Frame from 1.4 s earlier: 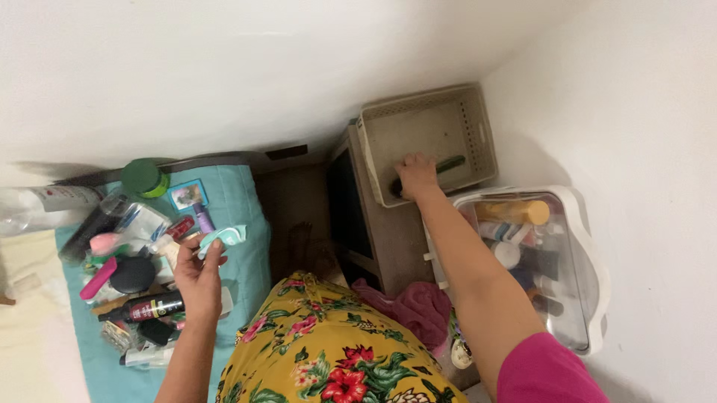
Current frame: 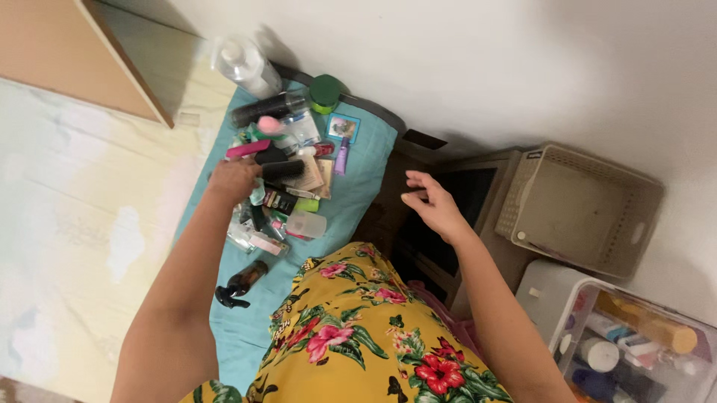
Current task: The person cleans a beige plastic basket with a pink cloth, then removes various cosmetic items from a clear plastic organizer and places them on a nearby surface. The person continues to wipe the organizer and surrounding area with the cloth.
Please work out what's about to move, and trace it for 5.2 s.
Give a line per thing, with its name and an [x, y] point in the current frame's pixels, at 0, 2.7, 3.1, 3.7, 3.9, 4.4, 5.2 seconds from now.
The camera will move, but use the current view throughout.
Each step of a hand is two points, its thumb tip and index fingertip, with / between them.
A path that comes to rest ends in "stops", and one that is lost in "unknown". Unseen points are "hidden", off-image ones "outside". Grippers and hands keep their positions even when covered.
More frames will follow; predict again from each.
beige plastic basket: [580, 210] [540, 123] [519, 114] [587, 139] stops
brown spray bottle with black trigger: [242, 283] hidden [243, 258] [316, 204] [415, 206] [535, 233] [538, 247]
black and silver hairbrush: [269, 170] [288, 185] stops
small teal packet: [257, 191] [299, 164] stops
flat pink and gold sachet: hidden [519, 180] [519, 180] [519, 180] [519, 180] [519, 180] [557, 168]
right hand: [405, 198]/[408, 174] [485, 172]/[477, 167] [460, 182]/[463, 177] [475, 181]/[476, 188] [470, 221]/[490, 185] [581, 230]/[582, 208] [592, 212]/[583, 214]

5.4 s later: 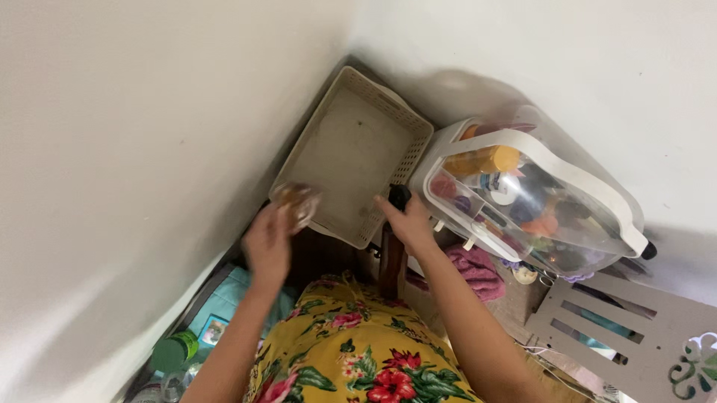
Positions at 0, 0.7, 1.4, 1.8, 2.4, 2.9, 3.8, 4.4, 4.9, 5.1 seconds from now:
beige plastic basket: [352, 157] [352, 157] [352, 157] [352, 157] [352, 157] [302, 168] [218, 293] [206, 308] [247, 268] [245, 253]
pink cloth: [470, 272] [470, 272] [470, 272] [470, 272] [470, 272] [421, 273] [299, 204] [319, 216] [285, 235] [319, 190]
brown spray bottle with black trigger: [393, 241] [250, 344] [298, 376] [380, 336] [381, 296] outside stops
flat pink and gold sachet: [297, 205] [218, 296] outside hidden hidden hidden hidden hidden hidden hidden
left hand: [284, 214]/[283, 208] [189, 318]/[182, 307] outside [168, 399]/outside [237, 303]/[210, 297] [271, 210]/[248, 208] [177, 332]/[161, 296] [166, 331]/[139, 295] [176, 289]/[156, 255] [173, 279]/[160, 244]
right hand: [378, 199]/[390, 193] [361, 184]/[380, 173] [367, 213]/[390, 207] [385, 217]/[395, 214] [371, 239]/[388, 212] [421, 300]/[421, 270] [259, 223]/[269, 178] [298, 210]/[293, 182] [238, 259]/[213, 250] [297, 177]/[294, 151]

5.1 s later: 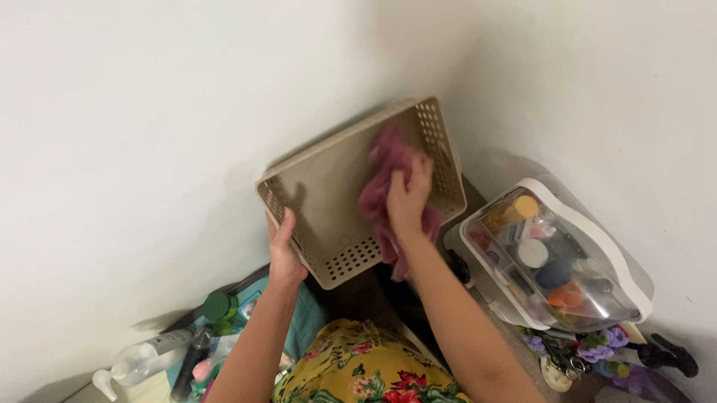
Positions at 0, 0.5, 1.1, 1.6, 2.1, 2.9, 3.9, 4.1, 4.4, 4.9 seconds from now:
beige plastic basket: [358, 193] [378, 192] [363, 200] [341, 194] [348, 188] [361, 194] [413, 156] stops
pink cloth: [392, 199] [375, 219] [375, 223] [392, 220] [384, 229] [360, 240] [410, 218] [411, 211] [401, 208] [420, 229]
left hand: [290, 210]/[279, 192] [299, 200]/[291, 182] [293, 201]/[284, 176] [304, 206]/[268, 173] [300, 203]/[269, 167] [317, 207]/[287, 185] [369, 229]/[361, 202] [370, 201]/[375, 196] [356, 181]/[363, 181] [420, 250]/[418, 210]
right hand: [387, 175]/[391, 156] [305, 207]/[296, 185] [310, 222]/[300, 206] [395, 186]/[401, 165] [357, 217]/[364, 210] [354, 224]/[347, 221] [425, 213]/[414, 189] [439, 196]/[426, 178] [454, 192]/[435, 169] [421, 246]/[410, 233]

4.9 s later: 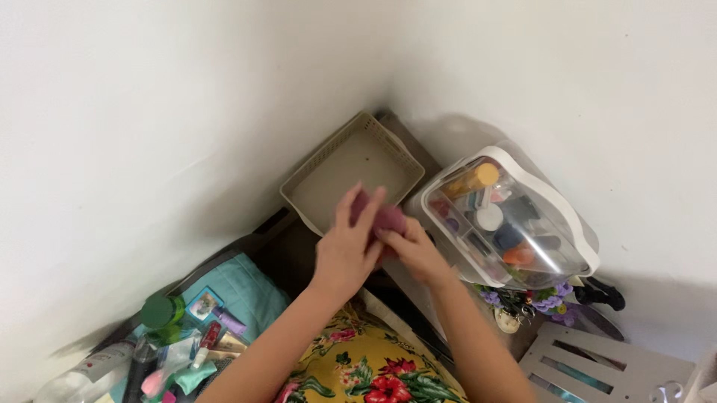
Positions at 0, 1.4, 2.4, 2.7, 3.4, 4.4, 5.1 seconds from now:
beige plastic basket: [352, 175] [338, 176] [333, 179] [320, 188] [203, 218] [154, 237] [223, 233]
pink cloth: [378, 221] [348, 204] [280, 245] [304, 266] [299, 255] [203, 269] [325, 229]
left hand: [379, 241]/[375, 200] [275, 203]/[259, 191] [225, 208]/[212, 161] [219, 225]/[189, 173] [87, 329]/[10, 259] [109, 332]/outside [158, 304]/[76, 253]
right hand: [382, 234]/[370, 221] [354, 143]/[376, 130] [274, 233]/[258, 204] [321, 246]/[311, 229] [232, 253]/[228, 247] [136, 283]/[126, 240] [297, 186]/[298, 165]

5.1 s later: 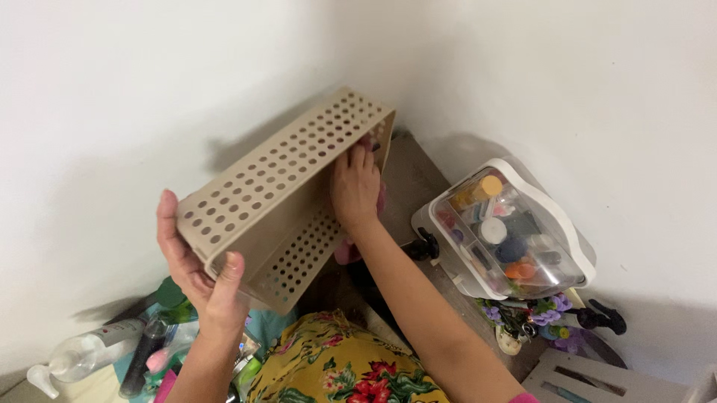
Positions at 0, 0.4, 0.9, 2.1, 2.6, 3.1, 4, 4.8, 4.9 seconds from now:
beige plastic basket: [289, 199] [297, 181] [324, 203] [288, 240] [290, 235] [302, 226] [317, 201] [311, 198] [311, 198]
pink cloth: [364, 213] [300, 254] [268, 253] [381, 171] [341, 231] [287, 210] [441, 310] [485, 308] [485, 308]
brown spray bottle with black trigger: [420, 247] [420, 247] [420, 247] [420, 247] [420, 247] [420, 247] [420, 247] [444, 240] [438, 256]
left hand: [237, 253]/[164, 201] [259, 252]/[180, 207] [296, 264]/[239, 223] [197, 261]/[172, 231] [305, 222]/[319, 202] [265, 209]/[282, 194] [284, 167]/[305, 164] [250, 170]/[280, 173] [254, 169]/[282, 172]
right hand: [342, 169]/[346, 148] [299, 245]/[300, 234] [306, 235]/[300, 213] [374, 184]/[371, 159] [329, 234]/[338, 198] [308, 197]/[302, 160] [428, 307]/[438, 288] [407, 246]/[413, 230] [406, 249]/[408, 234]

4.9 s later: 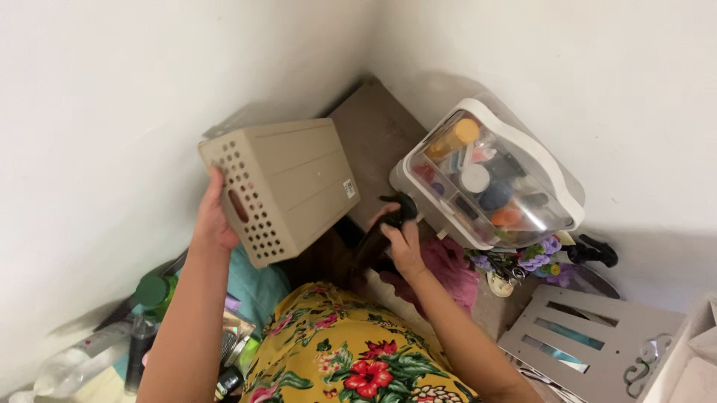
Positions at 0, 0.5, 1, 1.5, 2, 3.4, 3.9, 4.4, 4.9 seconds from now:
beige plastic basket: [280, 188] [302, 160] [305, 171] [274, 178] [270, 187] [324, 213] [314, 205] [303, 212] [303, 209]
pink cloth: [443, 276] [443, 276] [443, 276] [443, 276] [443, 276] [300, 143] [401, 229] [355, 144] [344, 205]
brown spray bottle with black trigger: [381, 233] [370, 241] [398, 216] [381, 191] [384, 210] stops
left hand: [213, 170]/[246, 167] [254, 116]/[277, 120] [264, 131]/[286, 140] [233, 145]/[256, 149] [256, 175]/[273, 170] [308, 187]/[330, 172] [283, 188]/[298, 187] [270, 241]/[285, 215] [298, 261]/[303, 246]
right hand: [383, 224]/[383, 209] [362, 239]/[369, 221] [378, 199]/[392, 197] [380, 189]/[388, 180] [403, 236]/[425, 217] [329, 159]/[331, 135] [399, 234]/[399, 216] [373, 157]/[373, 143] [360, 209]/[352, 197]

